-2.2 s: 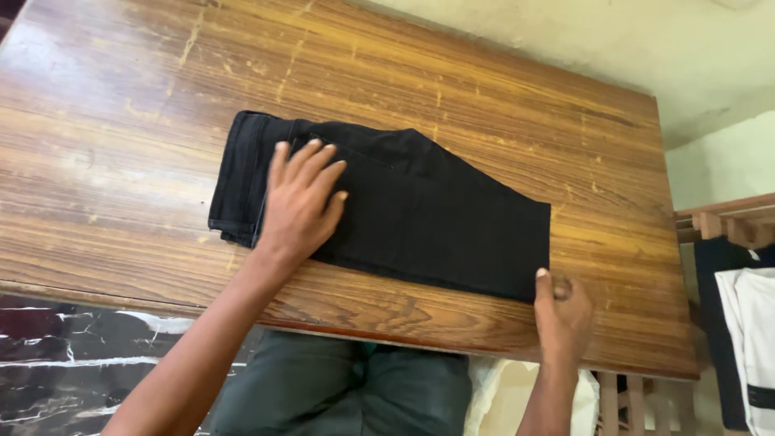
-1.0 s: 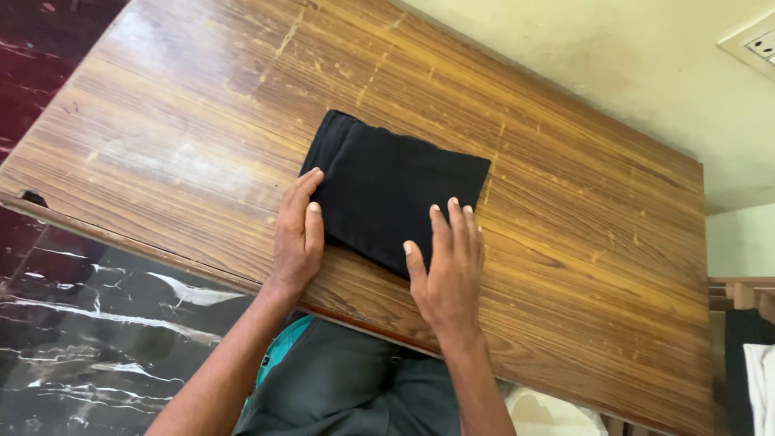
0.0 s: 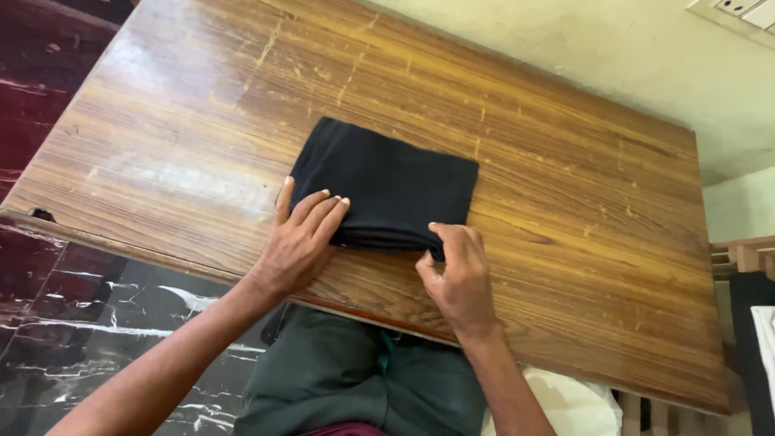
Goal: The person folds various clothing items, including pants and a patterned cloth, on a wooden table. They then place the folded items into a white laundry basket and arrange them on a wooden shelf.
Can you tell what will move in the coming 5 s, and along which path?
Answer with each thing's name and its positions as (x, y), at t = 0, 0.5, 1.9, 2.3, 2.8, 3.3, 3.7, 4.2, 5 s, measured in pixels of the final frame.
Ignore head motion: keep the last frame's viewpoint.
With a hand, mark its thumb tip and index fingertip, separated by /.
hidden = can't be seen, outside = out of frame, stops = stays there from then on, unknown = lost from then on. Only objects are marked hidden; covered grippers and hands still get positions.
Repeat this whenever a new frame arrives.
black jeans: (385, 191) (427, 268) (468, 260) (496, 293) (572, 369) outside outside outside outside
left hand: (330, 245)/(344, 202) (396, 197)/(419, 140) (366, 257)/(335, 229) (375, 281)/(345, 255) (420, 321)/(411, 289) (537, 353)/(538, 303) (739, 382)/(750, 345) outside (594, 421)/(626, 423)
right hand: (430, 254)/(435, 226) (553, 213)/(558, 195) (473, 299)/(491, 298) (499, 331)/(509, 311) (536, 399)/(536, 375) outside outside outside outside

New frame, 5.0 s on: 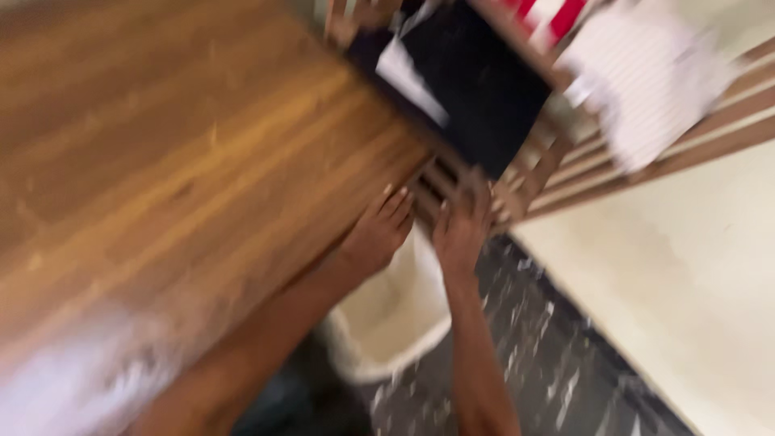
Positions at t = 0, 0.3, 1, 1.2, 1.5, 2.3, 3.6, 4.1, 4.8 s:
pale striped button shirt: (645, 79) (645, 79) (645, 79) (645, 79) (645, 79) (652, 49) (591, 166) (399, 311) (342, 310)
left hand: (389, 238)/(406, 213) (356, 297)/(363, 295) (354, 290)/(369, 276) (353, 269)/(366, 257) (329, 237)/(333, 226) (327, 237)/(330, 227) (388, 257)/(359, 181) (375, 265)/(388, 250) (378, 281)/(382, 264)
right hand: (445, 207)/(460, 188) (408, 267)/(409, 256) (374, 277)/(370, 270) (394, 252)/(390, 238) (459, 193)/(458, 180) (603, 69)/(610, 70) (741, 179)/(708, 168) (479, 207)/(470, 205) (455, 264)/(440, 251)

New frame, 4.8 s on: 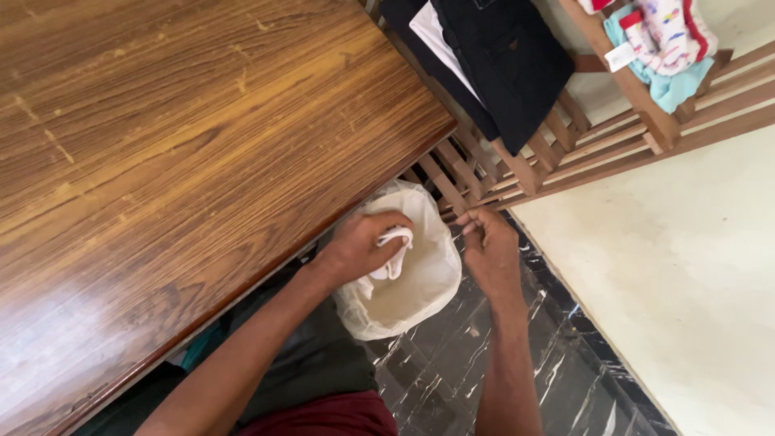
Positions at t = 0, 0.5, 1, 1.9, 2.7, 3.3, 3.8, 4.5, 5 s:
pale striped button shirt: (387, 254) (377, 284) (377, 284) (377, 284) (377, 284) hidden hidden hidden hidden
red and white striped garment: outside outside outside (467, 221) (453, 223) (383, 248) stops
small cream and pale pink cloth: outside outside outside outside outside outside outside outside (443, 202)
left hand: (404, 243)/(408, 228) (381, 230)/(386, 218) (370, 215)/(373, 205) (428, 207)/(414, 141) (419, 228)/(421, 175) (405, 207)/(413, 195) (391, 185)/(393, 177) (387, 197)/(387, 184) (422, 233)/(414, 198)
right hand: (474, 235)/(461, 222) (520, 126)/(520, 116) outside (565, 112)/(548, 116) (505, 225)/(505, 180) (536, 18)/(545, 5) outside outside (454, 190)/(444, 189)

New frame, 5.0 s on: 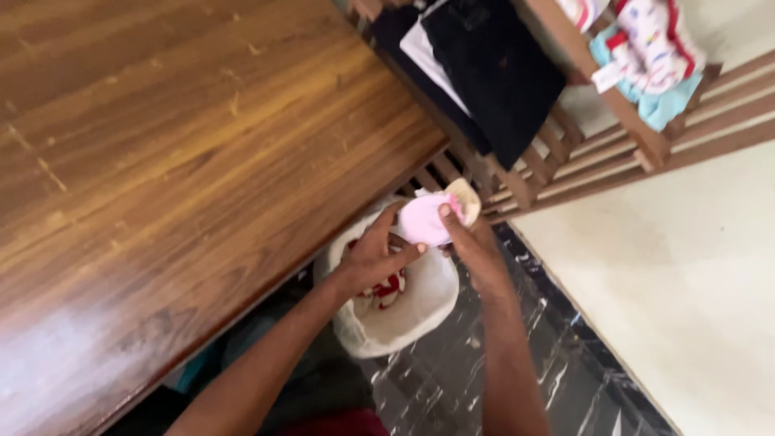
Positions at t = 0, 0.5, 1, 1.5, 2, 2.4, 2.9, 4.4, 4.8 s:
black jeans: (496, 73) (496, 73) (496, 73) (496, 73) (496, 73) (496, 73) (496, 73) (496, 73) (483, 62)
small cream and pale pink cloth: (436, 214) (382, 261) (365, 272) (348, 282) (348, 282) (348, 282) (348, 282) hidden hidden
bright pink cloth: outside outside outside outside outside outside (428, 114) hidden hidden
left hand: (416, 246)/(407, 211) (382, 270)/(370, 278) (373, 268)/(386, 259) (370, 222)/(372, 218) (357, 207)/(357, 202) (354, 210)/(352, 206) (368, 212)/(332, 153) (366, 278)/(374, 268) (363, 278)/(373, 267)
right hand: (446, 203)/(437, 202) (439, 251)/(429, 257) (432, 242)/(428, 238) (474, 80)/(470, 80) outside outside (508, 74)/(500, 69) (484, 117)/(493, 103) (486, 104)/(498, 99)

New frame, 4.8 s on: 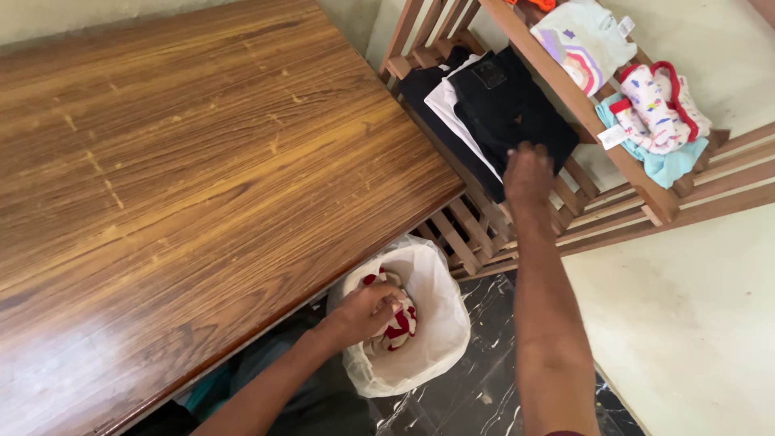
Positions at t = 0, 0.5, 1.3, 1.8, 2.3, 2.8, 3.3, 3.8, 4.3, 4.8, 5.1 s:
black jeans: (511, 115) (494, 168) (456, 295) (424, 285) (404, 285) (470, 270) (410, 276) (405, 277) (406, 295) stops
white T-shirt with black stripe: (444, 105) (444, 105) (444, 105) (444, 105) (444, 105) (444, 105) (444, 105) (444, 105) (444, 105) (495, 111) (492, 113)
left hand: (394, 307)/(403, 297) (423, 266)/(418, 245) (400, 305)/(401, 275) (400, 284)/(403, 265) (397, 296)/(402, 282) (385, 293)/(380, 272) (384, 334)/(383, 307) (388, 326)/(387, 307) (404, 302)/(405, 299) (392, 311)/(394, 307) (394, 309)/(394, 306)
right hand: (512, 151)/(523, 148) (532, 213)/(532, 207) (579, 287)/(562, 277) (553, 309)/(533, 279) (422, 304)/(441, 267) (525, 313)/(551, 302) (384, 339)/(408, 305) (377, 315)/(382, 298) (462, 209)/(460, 202) (482, 144)/(486, 143) (486, 147)/(486, 147)

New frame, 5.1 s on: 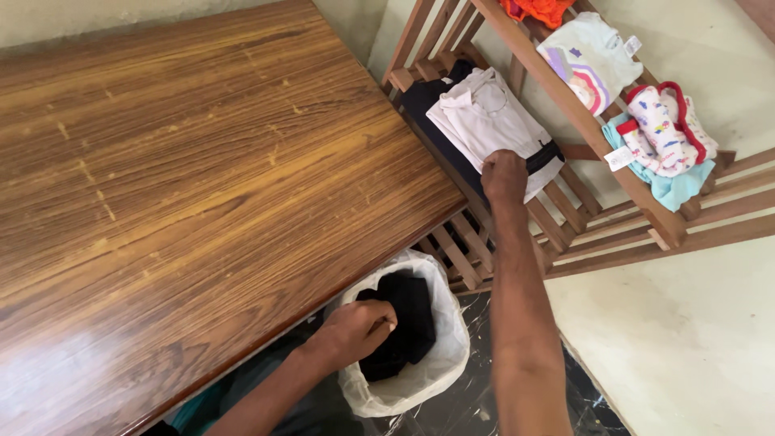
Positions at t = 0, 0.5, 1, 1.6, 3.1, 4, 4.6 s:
white T-shirt with black stripe: (493, 130) (491, 127) (517, 278) (490, 301) (440, 328) stops
patterned baby garment with red trim: (665, 130) (665, 130) (665, 130) (665, 130) (650, 107) (662, 119) (613, 268)
light blue cloth: (676, 184) (676, 184) (676, 184) (676, 184) (676, 184) (626, 138) (561, 294)
left hand: (390, 327)/(391, 323) (393, 322)/(396, 314) (435, 292)/(428, 229) (420, 269)/(432, 271) (427, 319)/(435, 297) (429, 318)/(441, 299) (476, 325)/(462, 231)
right hand: (487, 162)/(487, 162) (522, 159)/(523, 152) (631, 241)/(618, 238) (619, 260)/(601, 262) (604, 131)/(651, 114) (660, 147)/(678, 138) (605, 308)/(604, 282)

